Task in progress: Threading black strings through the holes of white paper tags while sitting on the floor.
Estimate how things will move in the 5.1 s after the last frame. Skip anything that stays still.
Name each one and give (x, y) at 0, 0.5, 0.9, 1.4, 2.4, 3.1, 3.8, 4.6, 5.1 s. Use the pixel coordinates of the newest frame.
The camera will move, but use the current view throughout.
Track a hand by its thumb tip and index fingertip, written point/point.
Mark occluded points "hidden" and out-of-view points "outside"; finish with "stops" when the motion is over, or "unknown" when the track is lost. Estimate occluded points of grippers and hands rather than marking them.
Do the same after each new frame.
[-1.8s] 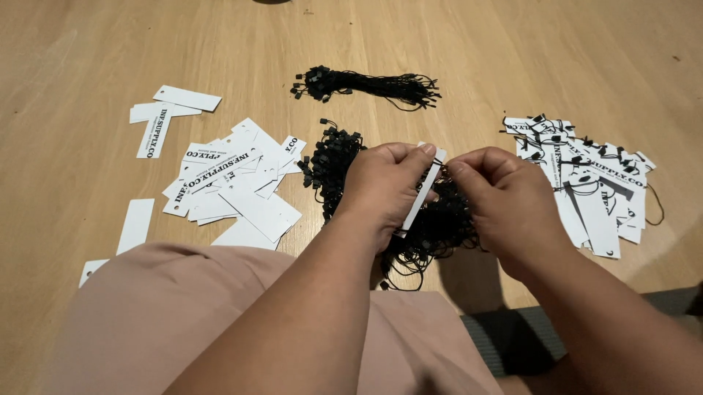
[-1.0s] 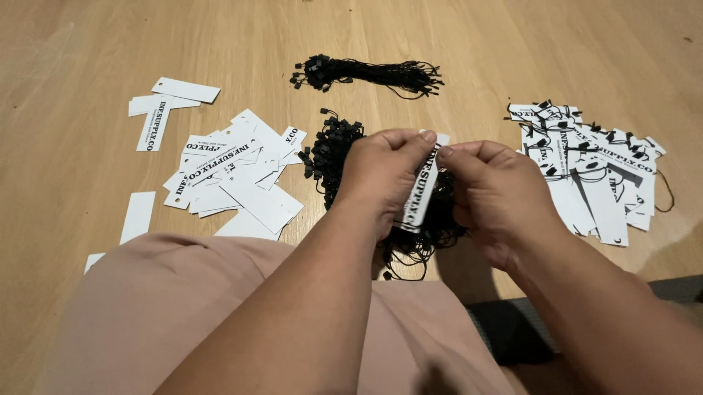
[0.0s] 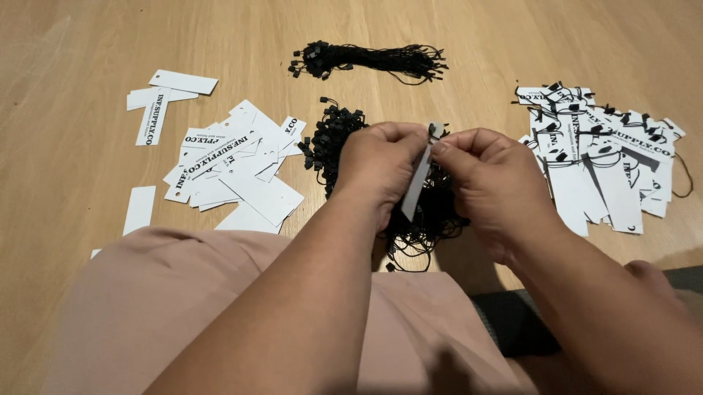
white paper tag: (420, 176) (421, 174) (421, 175) (438, 161) (439, 147) (432, 181) (597, 195) (605, 197) (605, 197)
black string with clasp: (434, 135) (438, 135) (436, 134) (452, 138) (443, 139) (452, 141) (593, 155) (602, 165) (602, 165)
left hand: (427, 135)/(426, 136) (423, 137)/(427, 147) (423, 131)/(429, 144) (439, 126)/(429, 153) (435, 132)/(438, 157) (438, 156)/(440, 152) (417, 151)/(420, 161) (391, 185)/(398, 193) (425, 176)/(426, 180)
right hand: (436, 151)/(438, 153) (443, 150)/(439, 151) (439, 149)/(436, 154) (454, 152)/(453, 152) (435, 155)/(437, 153) (440, 152)/(453, 155) (596, 170)/(611, 164) (440, 194)/(437, 183) (462, 143)/(453, 150)

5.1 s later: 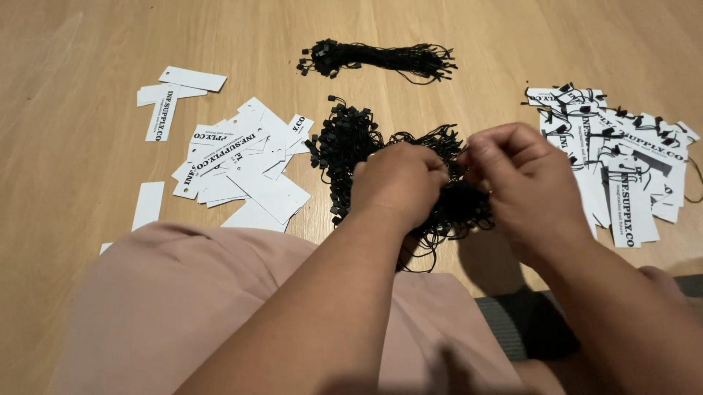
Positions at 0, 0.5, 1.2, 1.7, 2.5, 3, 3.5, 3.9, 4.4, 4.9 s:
white paper tag: (269, 191) (269, 191) (269, 191) (274, 165) (282, 125) (459, 171) (467, 163) (474, 191) (469, 183) (475, 190)
black string with clasp: (461, 162) (505, 159) (520, 167) (464, 163) (474, 165) (488, 154) (481, 145) (471, 151) (463, 141) (472, 150)
left hand: (438, 178)/(438, 181) (389, 184)/(393, 190) (365, 158)/(368, 160) (297, 175)/(281, 179) (276, 150)/(277, 141) (453, 155)/(459, 155) (464, 149)/(446, 181) (473, 165)/(473, 133) (449, 138)/(457, 145) (459, 147)/(462, 161)
right hand: (478, 145)/(468, 152) (537, 108)/(528, 108) (533, 155)/(521, 147) (490, 150)/(485, 132) (485, 165)/(478, 160) (494, 150)/(497, 135) (494, 155)/(496, 129) (481, 162)/(487, 125) (492, 158)/(481, 149) (488, 152)/(503, 132)

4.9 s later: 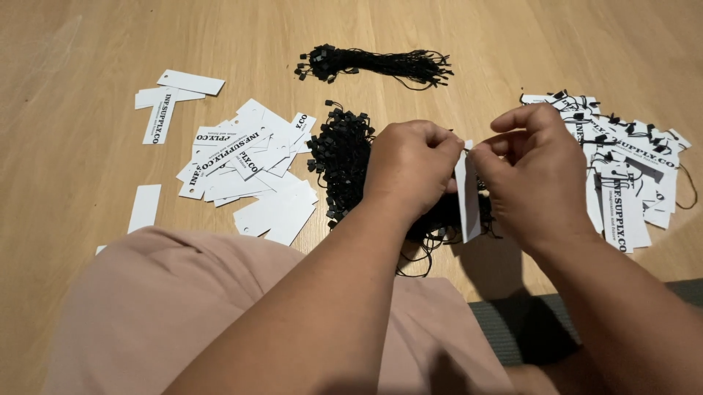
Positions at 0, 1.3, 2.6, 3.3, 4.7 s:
white paper tag: (467, 191) (465, 195) (432, 174) (454, 162) (448, 187)
black string with clasp: (466, 150) (468, 158) (438, 136) (467, 144) (468, 154)
left hand: (452, 147)/(456, 161) (447, 161)/(431, 122) (426, 151)/(435, 144) (449, 156)/(460, 147) (464, 143)/(470, 150)
right hand: (482, 152)/(496, 132) (470, 174)/(468, 151) (452, 153)/(432, 160) (479, 156)/(471, 156) (474, 163)/(472, 171)

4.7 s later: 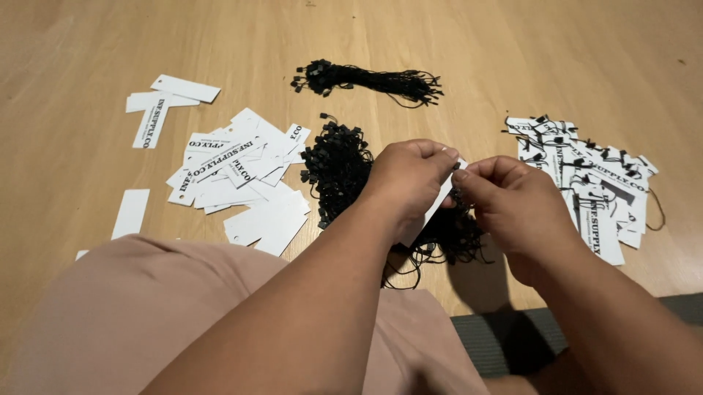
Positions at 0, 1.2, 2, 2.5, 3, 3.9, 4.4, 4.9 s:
white paper tag: (436, 201) (399, 247) (417, 236) (423, 236) (416, 231) (427, 233) (417, 221) (420, 227)
black string with clasp: (456, 169) hidden hidden (431, 190) (429, 194) (434, 190) (437, 187) (429, 184)
left hand: (451, 158)/(458, 164) (415, 187)/(415, 203) (445, 183)/(434, 192) (434, 200)/(426, 197) (426, 200)/(427, 190) (437, 184)/(435, 186) (425, 177)/(429, 176) (441, 185)/(443, 202)
right hand: (461, 177)/(459, 185) (417, 202)/(416, 195) (420, 200)/(420, 201) (442, 209)/(435, 210) (446, 207)/(439, 202) (438, 197)/(428, 198) (448, 205)/(439, 206) (433, 199)/(424, 197)

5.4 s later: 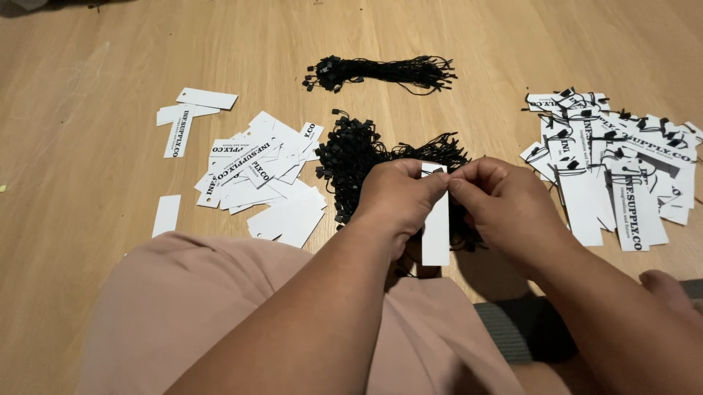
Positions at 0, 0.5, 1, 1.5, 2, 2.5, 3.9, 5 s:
white paper tag: (436, 217) (437, 216) (462, 194) (629, 178) (648, 186) (645, 215) hidden (648, 214)
black string with clasp: (437, 172) (441, 170) (471, 157) (643, 139) (664, 151) (625, 170) hidden (635, 187)
left hand: (449, 185)/(440, 179) (449, 182)/(439, 171) (449, 157)/(445, 164) (450, 176)/(437, 177) (449, 183)/(433, 180) (451, 185)/(433, 182) (399, 184)/(408, 175) (426, 172)/(433, 188)
right hand: (456, 190)/(448, 191) (455, 187)/(453, 190) (485, 175)/(483, 177) (652, 166)/(660, 155) (646, 170)/(645, 166) (636, 168)/(638, 166) (579, 164)/(624, 124) (484, 183)/(478, 186)

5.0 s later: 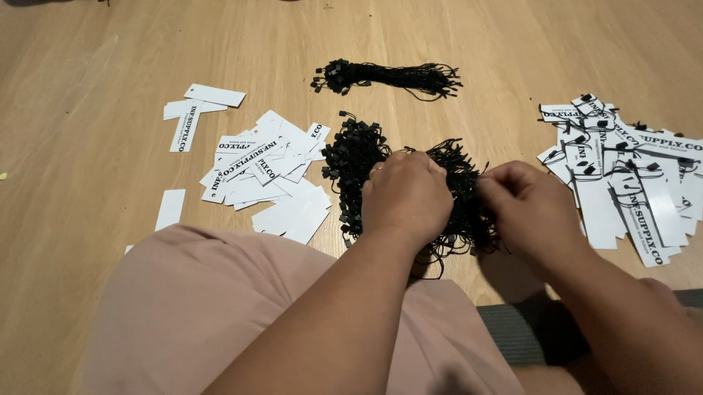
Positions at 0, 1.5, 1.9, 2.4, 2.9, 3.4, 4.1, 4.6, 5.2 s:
white paper tag: hidden hidden hidden hidden (363, 172) (432, 159) (455, 168) (434, 218) (448, 231)
black string with clasp: (478, 184) (469, 200) (469, 201) (463, 200) (456, 201) (463, 183) (490, 175) (469, 179) (463, 180)
left hand: (432, 176)/(438, 192) (324, 191)/(323, 196) (327, 198)/(325, 197) (323, 141)/(327, 149) (320, 123)/(319, 111) (392, 126)/(398, 116) (429, 150)/(441, 135) (456, 180)/(458, 188) (454, 190)/(464, 197)
right hand: (487, 189)/(482, 192) (477, 207)/(471, 200) (478, 208)/(474, 210) (471, 204)/(468, 213) (464, 204)/(465, 200) (474, 191)/(479, 191) (494, 181)/(506, 176) (476, 192)/(477, 182) (472, 190)/(477, 185)

